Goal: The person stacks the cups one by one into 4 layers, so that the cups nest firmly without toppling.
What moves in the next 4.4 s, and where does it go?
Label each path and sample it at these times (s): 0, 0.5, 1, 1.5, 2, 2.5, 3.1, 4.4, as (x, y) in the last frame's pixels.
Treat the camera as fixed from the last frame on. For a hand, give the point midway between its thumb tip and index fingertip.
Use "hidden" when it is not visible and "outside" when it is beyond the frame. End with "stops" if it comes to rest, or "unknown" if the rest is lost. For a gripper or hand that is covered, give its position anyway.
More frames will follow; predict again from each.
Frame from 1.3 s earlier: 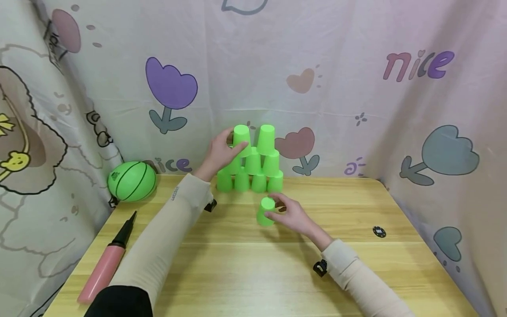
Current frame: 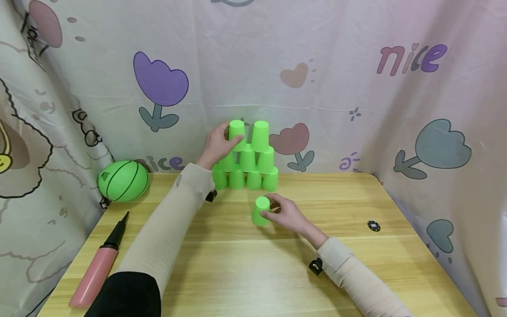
green plastic cup: (261, 210) (261, 211) (262, 211) (264, 200) (265, 181) (259, 139) (257, 112) (249, 109)
left hand: (232, 129) (231, 128) (210, 132) (206, 163) (210, 166) stops
right hand: (256, 207) (256, 208) (256, 211) (259, 198) (260, 180) (254, 137) (251, 106) (246, 101)

